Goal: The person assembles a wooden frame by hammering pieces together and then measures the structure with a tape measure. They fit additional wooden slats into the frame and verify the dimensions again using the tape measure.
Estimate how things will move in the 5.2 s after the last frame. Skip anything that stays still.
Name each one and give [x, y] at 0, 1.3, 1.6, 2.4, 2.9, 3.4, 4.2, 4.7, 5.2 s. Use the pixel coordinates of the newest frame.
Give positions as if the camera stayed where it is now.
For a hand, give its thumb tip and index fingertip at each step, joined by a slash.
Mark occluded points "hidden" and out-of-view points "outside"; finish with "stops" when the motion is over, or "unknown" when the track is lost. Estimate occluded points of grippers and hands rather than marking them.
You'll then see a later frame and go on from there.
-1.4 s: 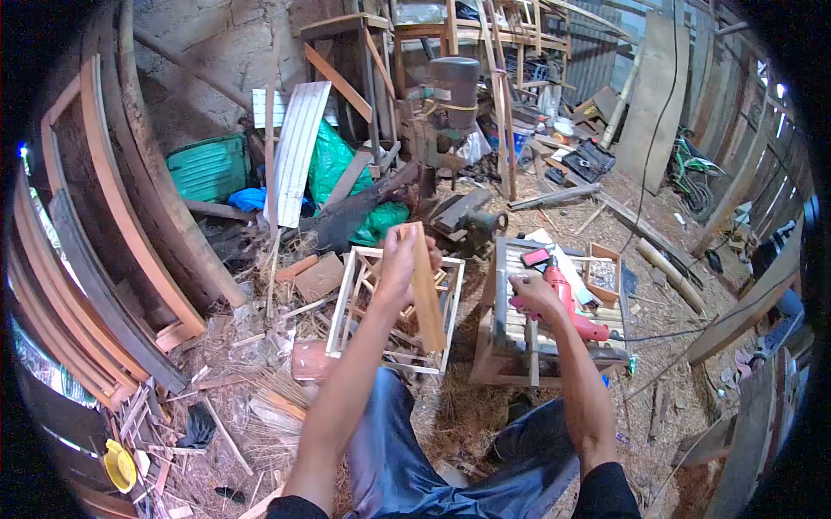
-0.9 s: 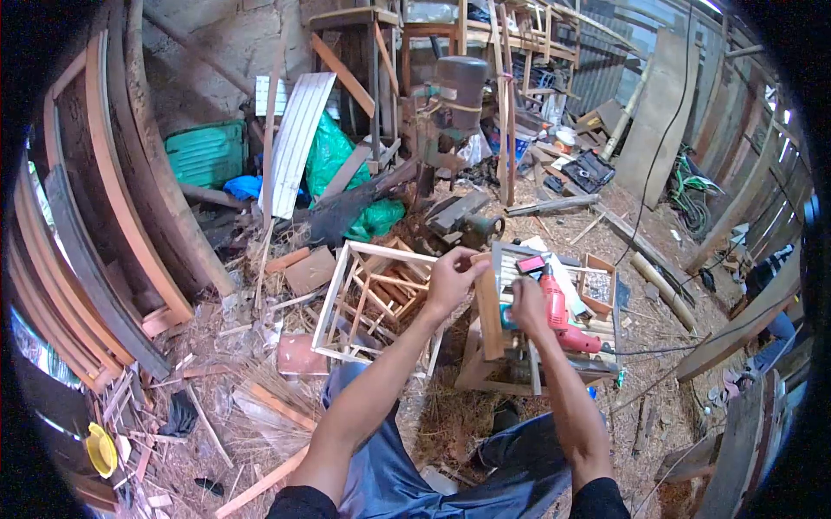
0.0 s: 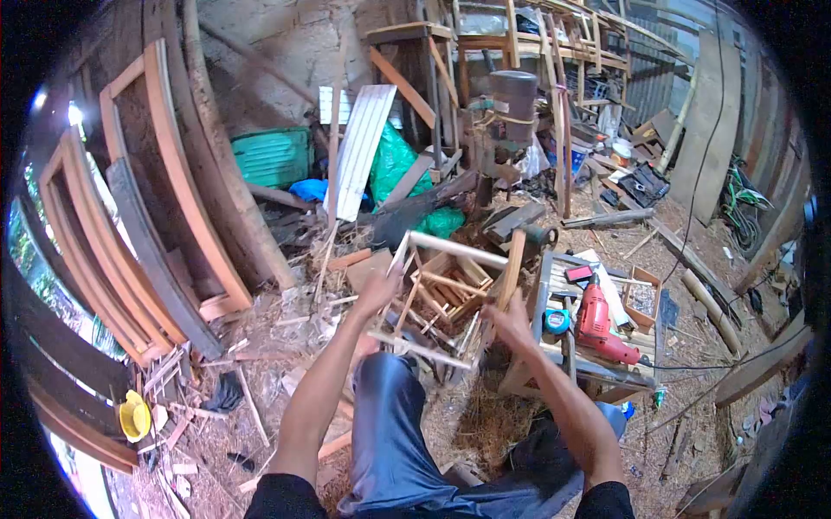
orange-brown wooden slat: [509, 279] [417, 294] [399, 288] [388, 303] [386, 303] [391, 305] [389, 314] stops
pale wooden box frame: [438, 301] [364, 326] [366, 316] [380, 317] [380, 317] [380, 316] [385, 317] stops
left hand: [398, 262]/[397, 273] [351, 322]/[329, 317] [379, 287]/[380, 288] [352, 289]/[342, 276] [351, 290]/[343, 277] [396, 300]/[393, 305] [389, 302]/[386, 303] [389, 306]/[390, 311] [392, 306]/[392, 309]
right hand: [484, 305]/[505, 288] [410, 319]/[428, 304] [397, 306]/[408, 295] [392, 318]/[399, 316] [391, 320]/[397, 317] [388, 321]/[397, 313] [385, 337]/[401, 354] [388, 346]/[402, 357] [383, 347]/[404, 360]

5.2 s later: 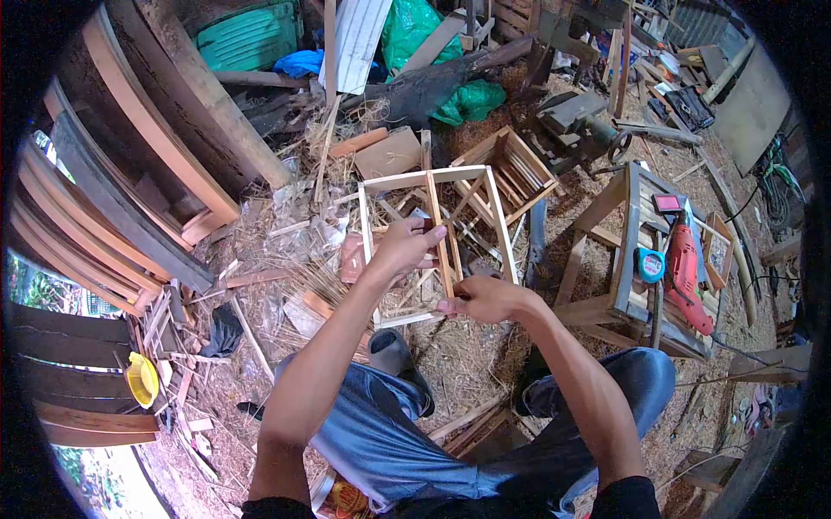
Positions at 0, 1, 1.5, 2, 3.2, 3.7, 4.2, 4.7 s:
orange-brown wooden slat: [440, 240] [420, 249] [429, 253] [424, 269] [427, 275] [424, 270] [428, 248] [421, 193]
pale wooden box frame: [436, 247] [417, 250] [421, 270] [433, 278] [436, 281] [432, 275] [432, 258] [419, 247]
left hand: [444, 226]/[438, 227] [436, 206]/[431, 213] [458, 256]/[458, 243] [474, 266]/[474, 253] [475, 272]/[468, 260] [471, 264]/[462, 254] [373, 212]/[365, 209] [311, 190]/[344, 202]
right hand: [435, 300]/[458, 305] [432, 329]/[444, 319] [502, 227]/[500, 247] [501, 236]/[494, 256] [504, 241]/[494, 260] [509, 236]/[495, 253] [501, 221]/[498, 243] [515, 189]/[507, 179]

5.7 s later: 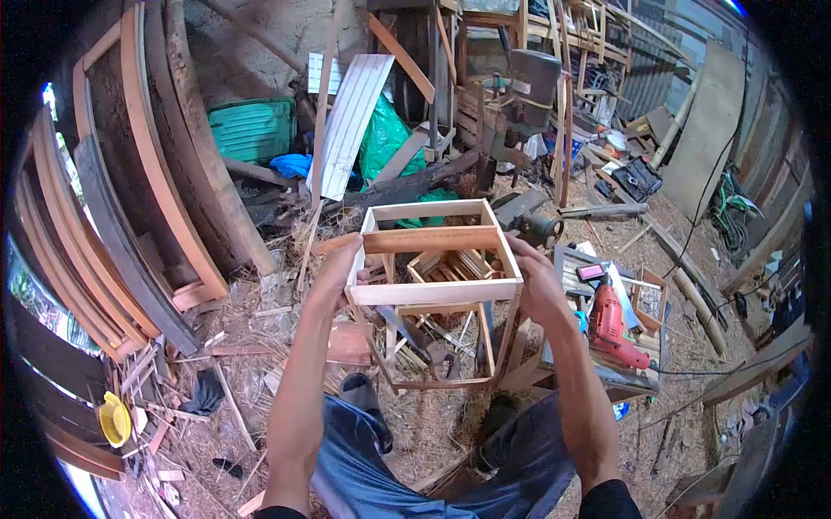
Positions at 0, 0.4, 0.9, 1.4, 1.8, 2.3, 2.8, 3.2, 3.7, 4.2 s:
orange-brown wooden slat: [430, 240] [433, 246] [435, 249] [444, 260] [442, 263] [433, 249] [426, 272] [439, 292] [443, 285] [448, 285]
pale wooden box frame: [435, 285] [435, 301] [431, 298] [441, 317] [441, 323] [433, 317] [426, 310] [437, 300] [439, 283] [442, 277]
left hand: [360, 231]/[366, 241] [359, 233]/[368, 246] [364, 255]/[356, 222] [373, 271]/[376, 235] [370, 272]/[375, 240] [371, 258]/[364, 226] [341, 269]/[354, 272] [368, 267]/[375, 281] [369, 271]/[374, 264] [366, 280]/[360, 259]
right hand: [513, 243]/[502, 231] [510, 254]/[514, 223] [516, 270]/[517, 239] [527, 278]/[517, 249] [521, 287]/[515, 248] [505, 275]/[509, 241] [499, 289]/[499, 255] [514, 297]/[498, 289] [515, 276]/[501, 276] [529, 270]/[515, 254]

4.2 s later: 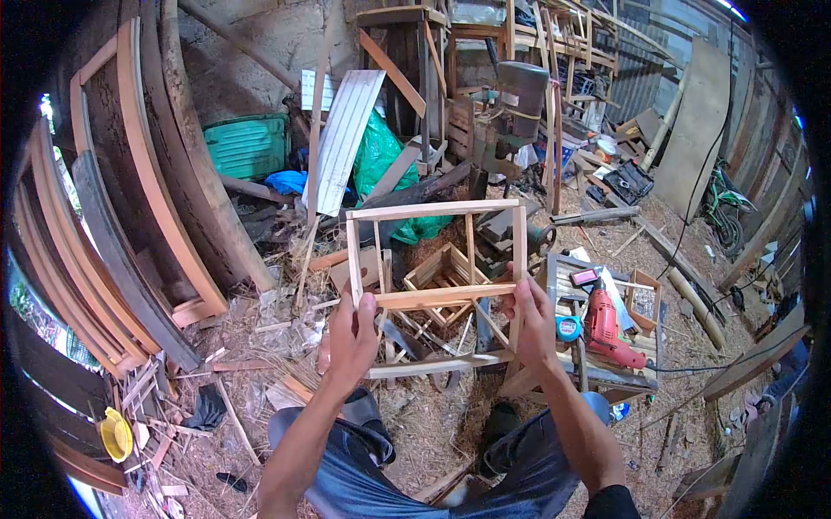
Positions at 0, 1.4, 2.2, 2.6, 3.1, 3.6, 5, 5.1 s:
orange-brown wooden slat: [444, 296] [432, 288] [452, 288] [438, 284] [439, 285] [438, 285] [407, 282] [416, 283]
pale wooden box frame: [438, 288] [430, 285] [449, 287] [438, 280] [436, 283] [437, 282] [420, 262] [420, 259]
left hand: [365, 293]/[359, 274] [342, 273]/[365, 261] [386, 289]/[365, 249] [368, 275]/[355, 248] [361, 273]/[364, 255] [347, 272]/[382, 283] [334, 279]/[346, 265] [337, 281]/[347, 263]
right hand: [520, 278]/[507, 264] [517, 276]/[501, 267] [526, 265]/[528, 246] [515, 270]/[519, 247] [514, 269]/[518, 245] [522, 267]/[523, 245] [487, 289]/[481, 263] [486, 286]/[484, 268]

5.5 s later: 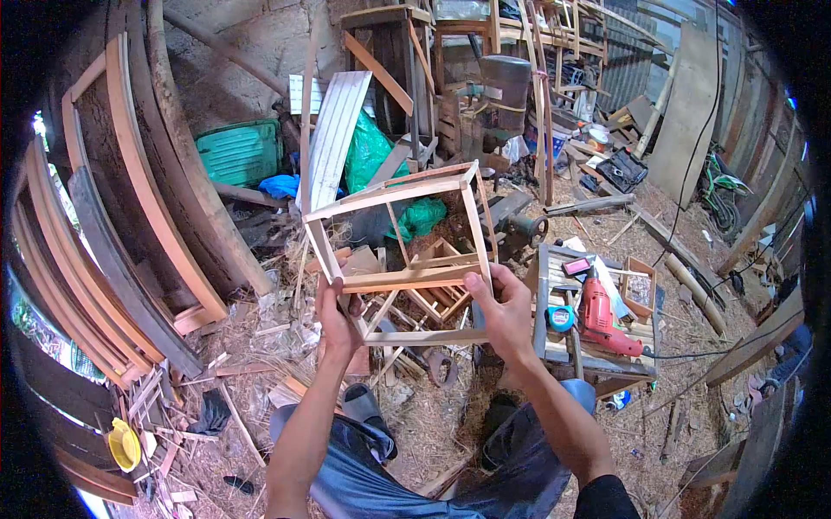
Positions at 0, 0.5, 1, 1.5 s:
orange-brown wooden slat: [410, 279] [422, 266] [418, 266] [410, 263]
pale wooden box frame: [405, 257] [422, 266] [415, 257] [407, 260]
left hand: [335, 277]/[341, 261] [347, 263]/[366, 274] [341, 270]/[351, 268] [327, 261]/[345, 277]
right hand: [468, 273]/[470, 266] [496, 255]/[487, 267] [501, 256]/[490, 262] [488, 254]/[475, 251]

